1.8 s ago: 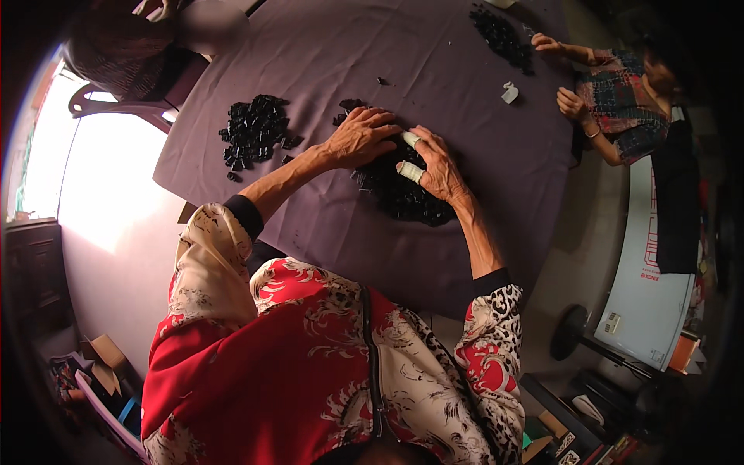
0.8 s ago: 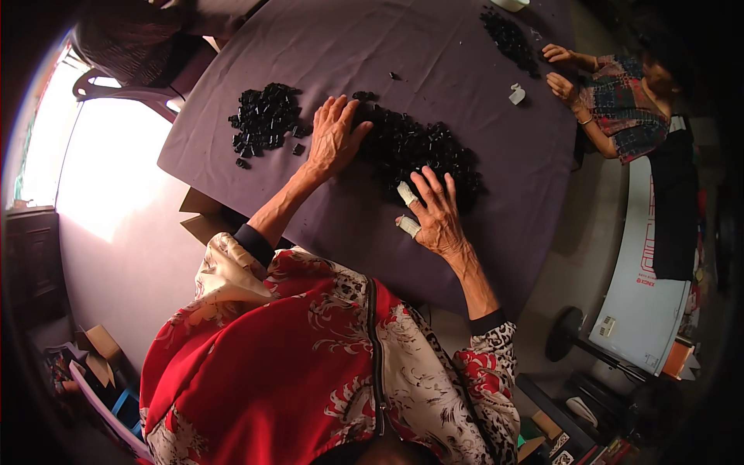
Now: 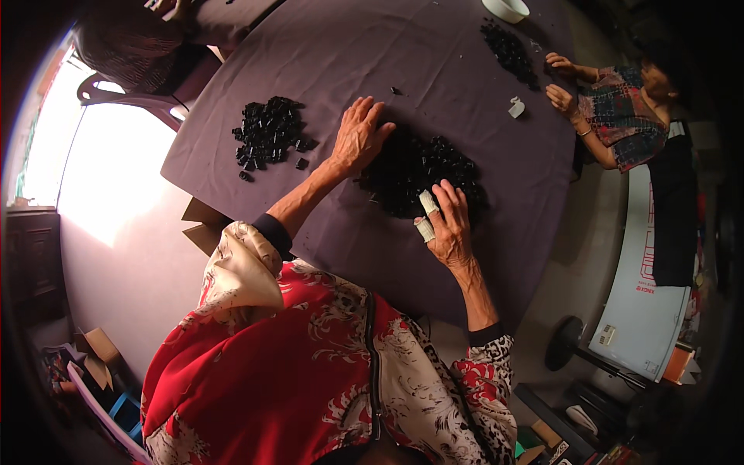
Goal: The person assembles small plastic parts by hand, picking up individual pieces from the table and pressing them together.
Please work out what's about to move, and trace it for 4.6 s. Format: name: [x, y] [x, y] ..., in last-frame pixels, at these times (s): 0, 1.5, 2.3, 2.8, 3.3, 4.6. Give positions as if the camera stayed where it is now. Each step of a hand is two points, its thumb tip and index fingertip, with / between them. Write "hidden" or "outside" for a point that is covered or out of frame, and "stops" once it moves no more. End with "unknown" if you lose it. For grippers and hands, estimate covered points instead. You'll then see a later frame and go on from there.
small black plastic piece with pin: hidden hidden hidden hidden [372, 214] [410, 200]
left hand: [390, 127]/[383, 103] [370, 217]/[375, 201] [372, 214]/[375, 206] [379, 223]/[383, 211] [366, 223]/[364, 214] [407, 202]/[407, 195]
right hand: [420, 216]/[428, 200] [411, 209]/[411, 198] [406, 209]/[404, 209] [406, 210]/[408, 209] [392, 210]/[392, 207] [430, 205]/[428, 182]

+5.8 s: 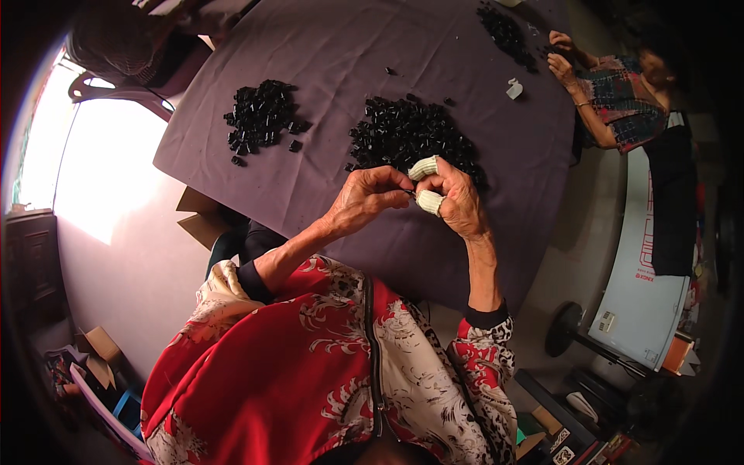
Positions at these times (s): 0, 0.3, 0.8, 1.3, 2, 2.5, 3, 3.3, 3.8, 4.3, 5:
small black plastic piece with pin: [410, 193] [411, 194] [413, 200] [412, 198] [401, 200] [390, 208] [388, 205] [386, 192] [407, 165] [425, 171] [444, 172]
black plastic clip body: hidden hidden hidden hidden hidden hidden hidden hidden [428, 173] [430, 177] [459, 172]
left hand: [406, 197]/[410, 190] [405, 199]/[410, 191] [404, 205]/[409, 196] [409, 204]/[410, 197] [399, 203]/[398, 201] [388, 212]/[386, 210] [385, 208]/[384, 206] [383, 195]/[381, 193] [403, 169]/[402, 165] [421, 170]/[418, 168] [439, 174]/[437, 170]
right hand: [429, 194]/[417, 179] [423, 195]/[421, 182] [421, 197]/[415, 180] [421, 198]/[414, 181] [423, 188]/[429, 169] [448, 197]/[448, 182] [442, 182]/[433, 174] [426, 177]/[423, 173] [431, 176]/[433, 169] [442, 187]/[441, 182] [468, 173]/[457, 167]

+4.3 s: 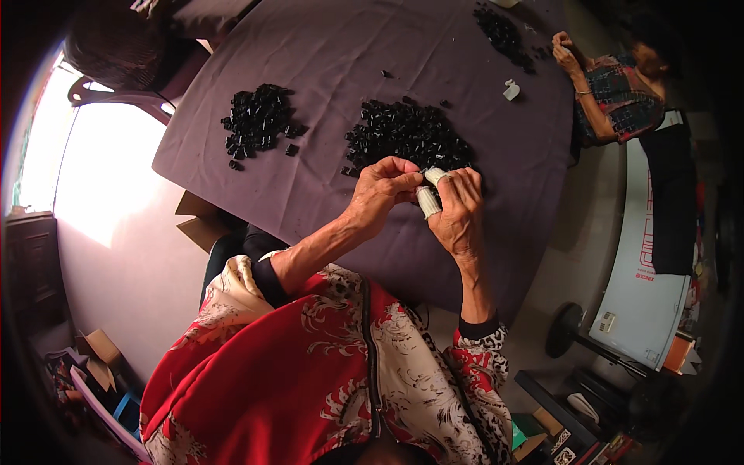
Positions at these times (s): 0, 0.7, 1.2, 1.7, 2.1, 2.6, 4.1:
small black plastic piece with pin: [421, 174] [440, 176] [444, 178] [442, 180] [437, 177] hidden hidden
black plastic clip body: [425, 180] [455, 175] [451, 178] [447, 180] [440, 174] hidden hidden
left hand: [417, 174]/[415, 171] [435, 178]/[433, 174] [441, 183]/[440, 177] [439, 185]/[437, 179] [434, 177]/[431, 177] [431, 180]/[427, 180] [428, 205]/[427, 208]
right hand: [438, 190]/[437, 186] [463, 176]/[453, 170] [459, 177]/[454, 169] [454, 183]/[452, 177] [448, 183]/[449, 173] [441, 186]/[443, 179] [435, 207]/[437, 204]

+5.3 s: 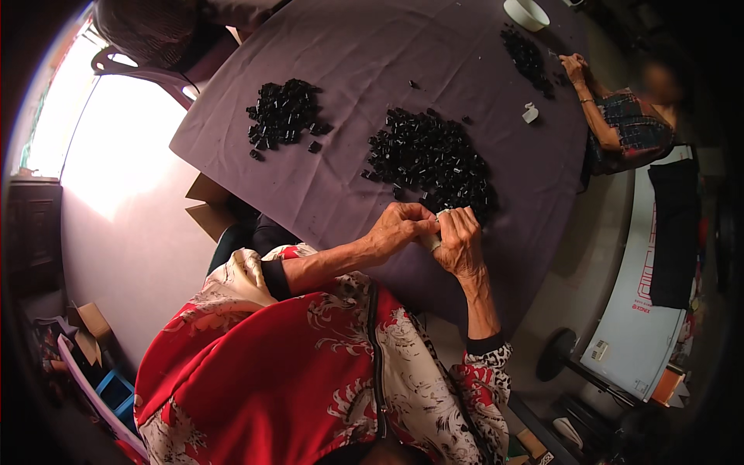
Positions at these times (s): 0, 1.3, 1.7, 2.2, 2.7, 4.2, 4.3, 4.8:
left hand: [436, 224]/[434, 227] [425, 211]/[423, 209] [301, 118]/[297, 107] [401, 166]/[410, 145] [426, 223]/[433, 184] [398, 237]/[406, 206] [401, 234]/[409, 204] [404, 205]/[412, 197]
right hand: [429, 225]/[442, 225] [425, 226]/[446, 221] [433, 250]/[438, 252] [439, 253]/[441, 254] [438, 253]/[441, 251] stops

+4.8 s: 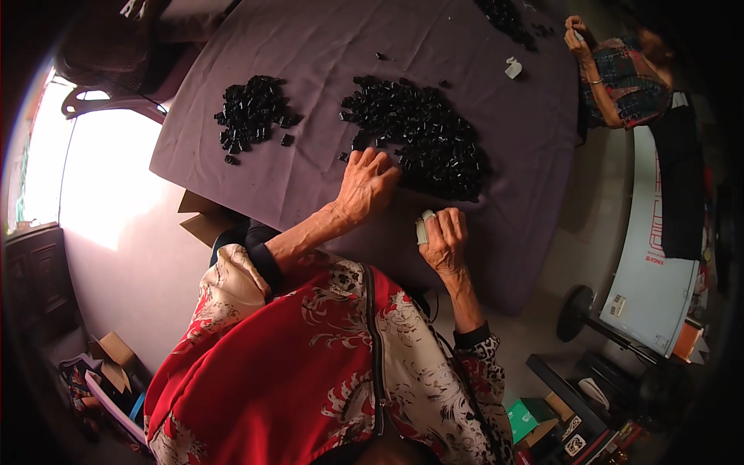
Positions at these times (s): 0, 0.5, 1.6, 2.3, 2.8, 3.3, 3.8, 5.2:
small black plastic piece: hidden hidden [363, 167] [373, 164] [364, 160] [364, 164] [362, 160] [411, 152]
left hand: [391, 183]/[398, 174] [392, 176]/[397, 170] [358, 173]/[360, 165] [371, 170]/[374, 164] [361, 167]/[363, 160] [361, 170]/[362, 164] [360, 166]/[361, 161] [408, 156]/[410, 152]
right hand: [433, 230]/[433, 224] [430, 221]/[433, 222] [405, 171]/[405, 175] [428, 169]/[424, 167] [395, 166]/[398, 170] [406, 169]/[404, 168] [423, 166]/[418, 163] [427, 167]/[431, 161]

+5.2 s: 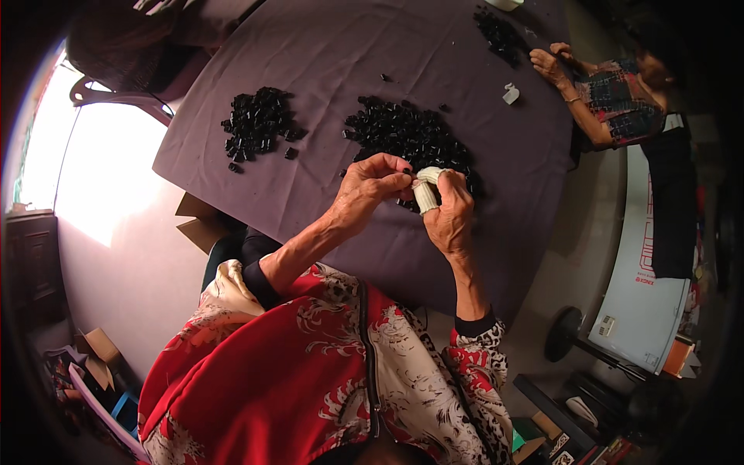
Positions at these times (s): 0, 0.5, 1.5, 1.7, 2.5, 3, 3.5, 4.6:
small black plastic piece: [408, 172] [426, 178] [430, 185] [427, 182] [391, 146] [410, 168] [434, 174] [446, 181]
black plastic clip body: hidden hidden hidden hidden hidden [427, 182] [441, 172] [455, 170]
left hand: [406, 176]/[407, 172] [424, 183]/[430, 174] [424, 192]/[427, 183] [422, 189]/[425, 182] [388, 152]/[389, 147] [405, 171]/[405, 168] [431, 179]/[433, 175] [442, 187]/[442, 181]
right hand: [423, 187]/[427, 182] [446, 199]/[453, 169] [448, 192]/[446, 186] [449, 200]/[445, 181] [403, 200]/[400, 195] [434, 182]/[432, 171] [453, 187]/[447, 172] [463, 177]/[460, 156]

